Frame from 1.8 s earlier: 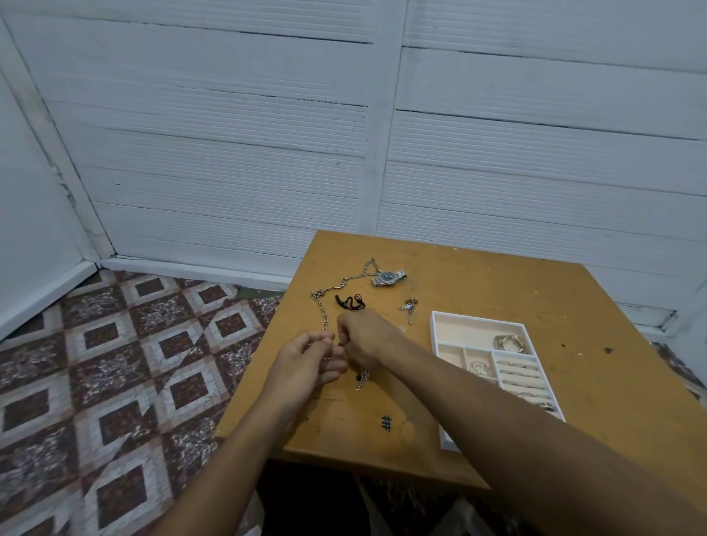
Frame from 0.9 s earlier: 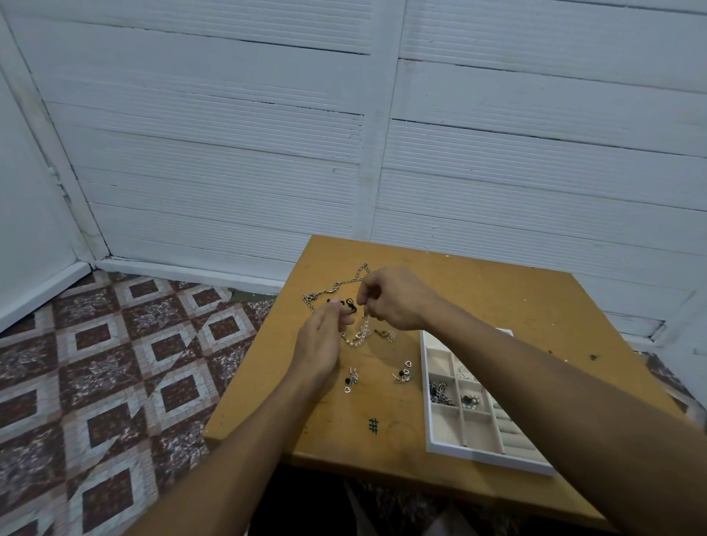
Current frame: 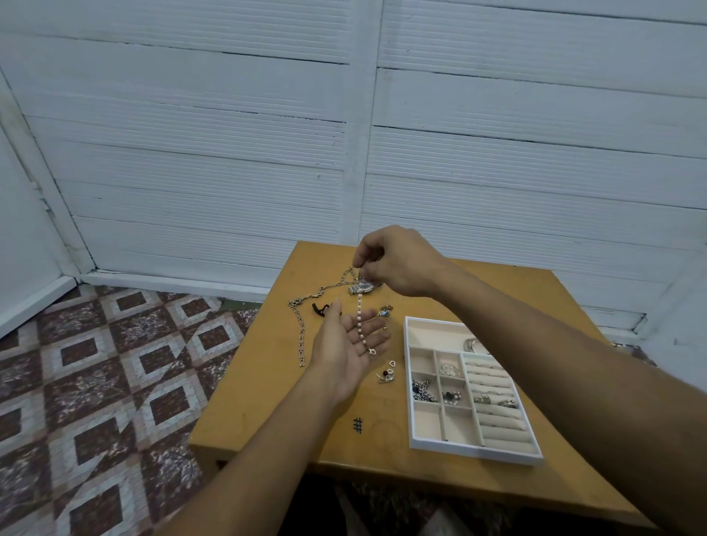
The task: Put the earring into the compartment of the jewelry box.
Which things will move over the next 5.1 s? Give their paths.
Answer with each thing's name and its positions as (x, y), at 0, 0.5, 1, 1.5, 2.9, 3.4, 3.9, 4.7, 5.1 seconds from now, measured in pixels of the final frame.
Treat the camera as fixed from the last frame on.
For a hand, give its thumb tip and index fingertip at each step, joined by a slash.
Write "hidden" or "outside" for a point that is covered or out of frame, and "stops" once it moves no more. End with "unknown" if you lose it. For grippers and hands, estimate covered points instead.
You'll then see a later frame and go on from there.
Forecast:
pearl bead bracelet: (361, 326) (395, 331) (432, 362) (449, 369) hidden (455, 396) stops
heart earring with black bead: (335, 382) (335, 382) (335, 382) (335, 382) (335, 382) (335, 382) (335, 380) (355, 374) (357, 357)
left hand: (341, 301)/(380, 315) (372, 303)/(407, 314) (414, 325)/(444, 350) (438, 331)/(460, 358) (381, 358)/(392, 356) (326, 371)/(334, 368) (330, 359)/(340, 356) (330, 335)/(341, 334) (338, 333)/(350, 336)
right hand: (364, 272)/(356, 268) (416, 304)/(406, 300) (446, 332)/(438, 333) (467, 355)/(460, 355) (405, 367)/(399, 362) (340, 372)/(340, 358) (339, 375)/(340, 376) (356, 357)/(350, 360) (355, 342)/(349, 344)

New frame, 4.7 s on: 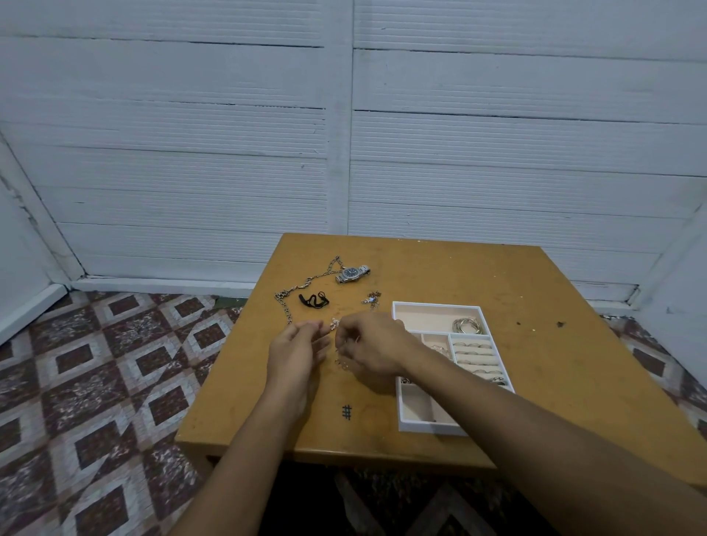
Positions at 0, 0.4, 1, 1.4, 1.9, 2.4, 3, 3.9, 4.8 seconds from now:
heart earring with black bead: (341, 361) (342, 345) (350, 347) (370, 357) (392, 371) (410, 390) (418, 404) stops
heart earring with black bead: (379, 357) (379, 357) (379, 357) (379, 357) (379, 357) (379, 357) (379, 357) (372, 358) (358, 337)
left hand: (314, 324)/(325, 323) (322, 322)/(334, 324) (335, 324)/(364, 333) (357, 328)/(386, 346) (390, 331)/(413, 359) (404, 345)/(429, 368) (358, 356)/(369, 364) (346, 347)/(359, 347) (334, 310)/(350, 312)
right hand: (341, 345)/(335, 348) (338, 329)/(332, 331) (354, 329)/(351, 330) (374, 339)/(372, 337) (407, 358)/(404, 360) (415, 374)/(415, 376) (394, 346)/(387, 338) (381, 357)/(374, 349) (355, 317)/(355, 320)

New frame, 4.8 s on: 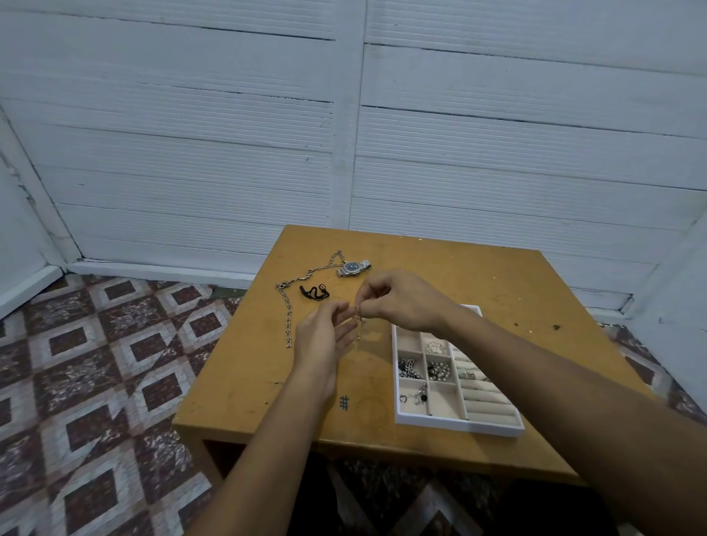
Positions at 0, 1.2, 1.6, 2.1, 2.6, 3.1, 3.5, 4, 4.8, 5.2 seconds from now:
heart earring with black bead: (360, 328) (411, 357) (413, 372) (415, 382) (416, 395) stops
gold dangling earring: (333, 318) (333, 318) (333, 318) (333, 318) (333, 318) (333, 318) (333, 318) (333, 318) (336, 304) (356, 308)
left hand: (336, 302)/(351, 304) (395, 321)/(424, 347) (403, 332)/(428, 360) (405, 347)/(421, 359) (396, 347)/(411, 353) (360, 328)/(373, 336) (332, 324)/(336, 322) (325, 314)/(326, 310) (315, 273)/(337, 278) (331, 278)/(357, 289)
right hand: (357, 309)/(357, 312) (413, 339)/(416, 338) (422, 356)/(424, 357) (422, 372)/(427, 374) (430, 382)/(423, 384) (391, 358)/(382, 362) (356, 332)/(349, 315) (335, 308)/(336, 311) (338, 285)/(336, 286) (352, 285)/(349, 285)

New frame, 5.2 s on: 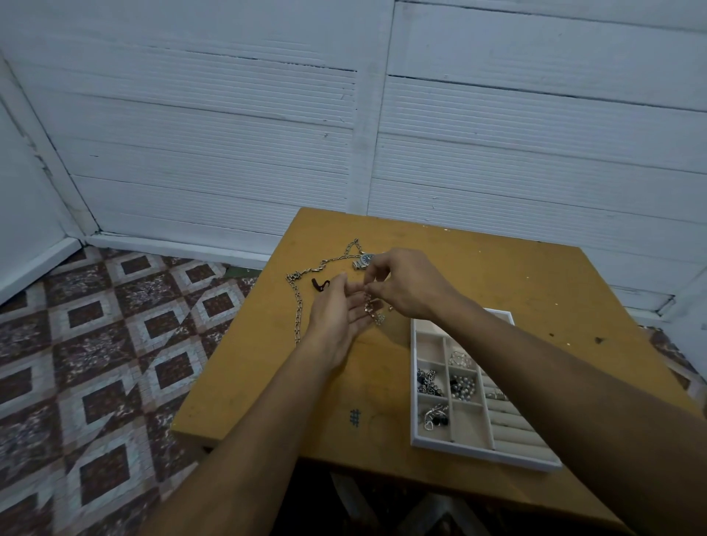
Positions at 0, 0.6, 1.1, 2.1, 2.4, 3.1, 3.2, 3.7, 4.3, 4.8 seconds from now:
gold dangling earring: (372, 309) (414, 327) (448, 360) (483, 418) (478, 421) (469, 427) stops
gold dangling earring: (374, 316) (374, 316) (374, 316) (374, 316) (374, 316) (374, 316) (374, 316) (374, 316) (385, 309) (391, 303)
left hand: (346, 276)/(374, 288) (395, 287)/(427, 320) (438, 302)/(464, 353) (490, 353)/(494, 409) (482, 364)/(481, 403) (369, 311)/(383, 328) (366, 308)/(382, 325) (362, 296)/(375, 311) (350, 278)/(372, 287) (371, 274)/(396, 291)
right hand: (370, 285)/(366, 285) (415, 306)/(413, 305) (448, 334)/(447, 333) (489, 403)/(495, 404) (486, 402)/(493, 401) (395, 317)/(388, 303) (388, 314)/(387, 307) (387, 310)/(383, 313) (392, 297)/(383, 299) (396, 290)/(387, 290)

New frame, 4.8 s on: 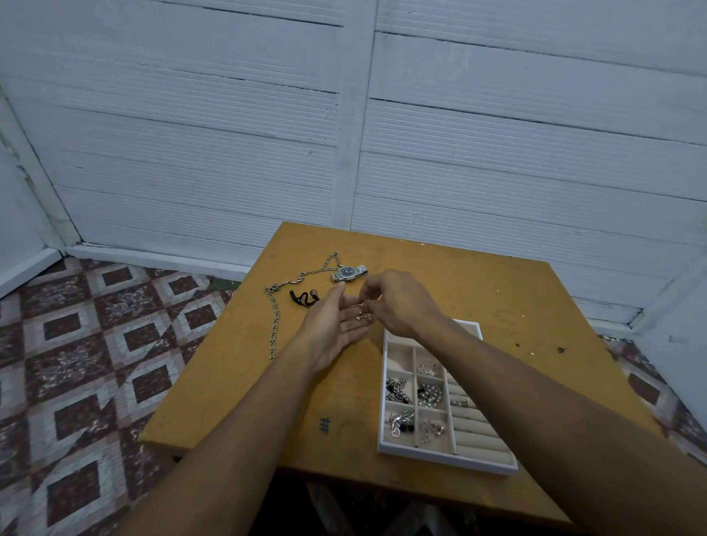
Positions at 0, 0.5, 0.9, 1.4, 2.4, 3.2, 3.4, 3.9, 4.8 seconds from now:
gold dangling earring: (363, 314) (378, 317) (401, 334) (427, 368) (443, 405) (434, 432) stops
thin chain with pendant: (364, 304) (364, 304) (364, 304) (364, 304) (364, 304) (364, 304) (364, 304) (367, 298) (373, 286)
left hand: (344, 286)/(369, 303) (359, 288)/(387, 315) (390, 297)/(416, 333) (421, 366)/(445, 375) (421, 406)/(441, 409) (351, 339)/(357, 319) (349, 328)/(354, 307) (345, 300)/(347, 286) (347, 264)/(369, 268)
right hand: (368, 302)/(359, 301) (384, 305)/(379, 301) (410, 317)/(405, 313) (437, 359)/(433, 357) (454, 412)/(450, 399) (377, 338)/(371, 328) (369, 316)/(362, 309) (360, 295)/(360, 299) (371, 263)/(370, 267)

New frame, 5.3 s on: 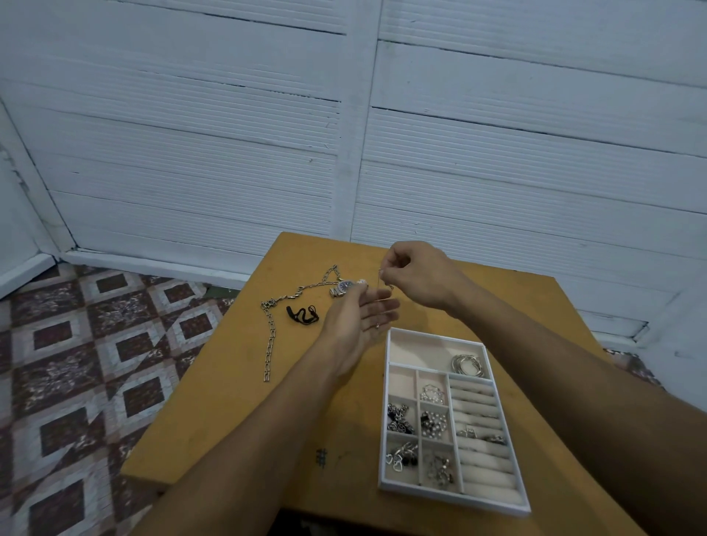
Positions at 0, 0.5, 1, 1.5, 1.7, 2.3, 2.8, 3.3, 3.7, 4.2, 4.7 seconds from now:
thin chain with pendant: (381, 306) (407, 329) (438, 349) (448, 358) (451, 374) (451, 443) (445, 448) (438, 472) stops
left hand: (365, 288)/(394, 296) (397, 326)/(424, 332) (428, 346)/(454, 360) (436, 360)/(465, 375) (434, 371)/(462, 387) (430, 406)/(454, 435) (435, 405)/(450, 431) (411, 370)/(426, 377) (378, 330)/(388, 342) (370, 331)/(378, 334) (361, 315)/(369, 315)
right hand: (383, 270)/(382, 275) (413, 288)/(413, 293) (441, 309)/(443, 315) (455, 323)/(456, 328) (461, 346)/(462, 352) (462, 420)/(460, 430) (454, 431)/(455, 442) (432, 383)/(432, 388) (394, 325)/(392, 320) (372, 308)/(371, 304) (384, 307)/(381, 312)

